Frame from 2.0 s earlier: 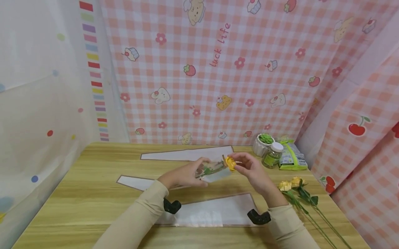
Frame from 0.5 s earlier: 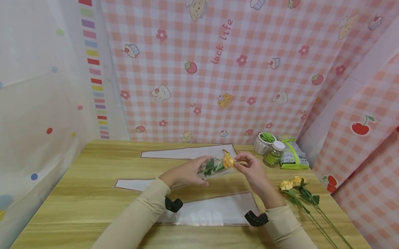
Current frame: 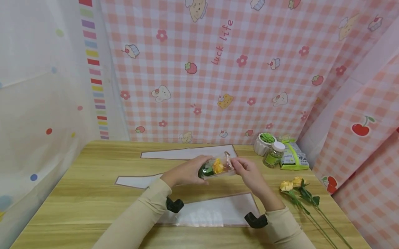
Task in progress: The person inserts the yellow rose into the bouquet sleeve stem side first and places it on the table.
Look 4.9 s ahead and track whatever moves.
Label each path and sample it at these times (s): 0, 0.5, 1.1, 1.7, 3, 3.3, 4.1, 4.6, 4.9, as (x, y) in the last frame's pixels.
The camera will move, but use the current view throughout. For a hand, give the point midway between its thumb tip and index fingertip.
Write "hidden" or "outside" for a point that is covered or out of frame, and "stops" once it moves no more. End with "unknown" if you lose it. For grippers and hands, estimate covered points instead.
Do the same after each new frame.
yellow rose: (206, 170) (205, 173) (203, 172) (204, 170) (211, 170) (211, 169) (209, 155) (207, 150) (206, 150)
clear bouquet sleeve: (177, 178) (171, 174) (181, 174) (188, 170) (196, 172) (196, 169) (197, 155) (194, 152) (195, 151)
clear bouquet sleeve: (189, 153) (189, 153) (189, 153) (189, 153) (187, 154) (172, 159) (179, 190) (181, 186) (181, 185)
left hand: (211, 168) (213, 170) (205, 167) (188, 169) (161, 160) (144, 164) (142, 185) (144, 187) (146, 187)
right hand: (227, 160) (220, 164) (230, 162) (232, 161) (240, 160) (240, 159) (238, 152) (235, 145) (239, 140)

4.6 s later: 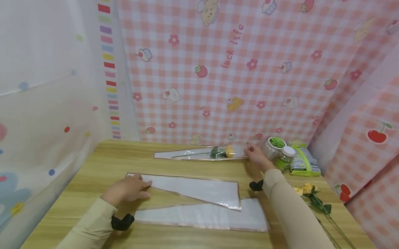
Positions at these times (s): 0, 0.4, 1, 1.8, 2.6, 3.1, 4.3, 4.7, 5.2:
clear bouquet sleeve: (188, 187) (189, 187) (190, 184) (195, 181) (193, 180) (192, 180) stops
left hand: (153, 186) (154, 187) (155, 187) (174, 179) (210, 179) (210, 179) (210, 179) (210, 179) (221, 172)
right hand: (243, 149) (247, 144) (233, 181) (239, 175) (239, 180) (238, 171) (234, 170) (233, 174) (230, 173)

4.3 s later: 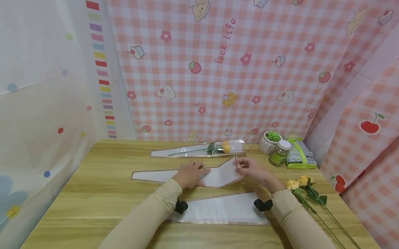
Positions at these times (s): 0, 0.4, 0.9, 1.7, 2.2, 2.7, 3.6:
clear bouquet sleeve: (189, 176) (189, 176) (187, 175) (178, 175) stops
left hand: (207, 175) (207, 175) (218, 168) (221, 180) (220, 176) (219, 174) (218, 174)
right hand: (230, 165) (230, 169) (227, 169) (221, 168) (223, 167) (227, 164) (288, 168)

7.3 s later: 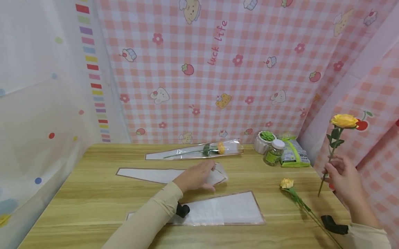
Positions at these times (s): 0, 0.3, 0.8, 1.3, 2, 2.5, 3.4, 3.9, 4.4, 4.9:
yellow rose: (332, 150) (328, 142) (312, 140) (295, 136) (273, 133) (263, 132) (252, 136) (248, 137) (246, 143) (241, 148)
right hand: (319, 159) (311, 152) (298, 147) (280, 144) (260, 141) (251, 140) (241, 143) (238, 145) (236, 148) (233, 151)

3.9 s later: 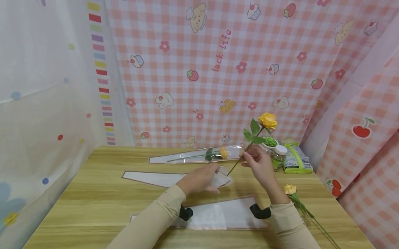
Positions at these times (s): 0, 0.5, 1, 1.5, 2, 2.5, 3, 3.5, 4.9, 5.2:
clear bouquet sleeve: (176, 179) (176, 179) (176, 180) (174, 181) (173, 181) (172, 180) (171, 181) (170, 180) (167, 181) (166, 180)
yellow rose: (251, 142) (249, 148) (244, 153) (241, 155) (236, 158) (235, 158) (235, 159) (236, 161) (224, 168) (221, 168)
left hand: (217, 180) (217, 178) (218, 175) (217, 173) (215, 169) (213, 164) (212, 162) (211, 164) (209, 170) (208, 168)
right hand: (241, 150) (238, 153) (236, 155) (230, 159) (229, 162) (226, 162) (227, 163) (242, 173) (240, 162) (238, 164)

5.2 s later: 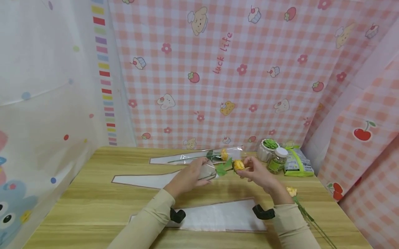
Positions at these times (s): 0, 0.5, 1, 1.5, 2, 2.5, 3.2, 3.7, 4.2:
yellow rose: (221, 169) (221, 169) (220, 168) (218, 168) (216, 168) (215, 168) stops
left hand: (208, 169) (210, 167) (211, 168) (213, 169) (214, 169) (214, 167) stops
right hand: (238, 166) (237, 168) (233, 165) (231, 166) (228, 167) (231, 162) (229, 162) stops

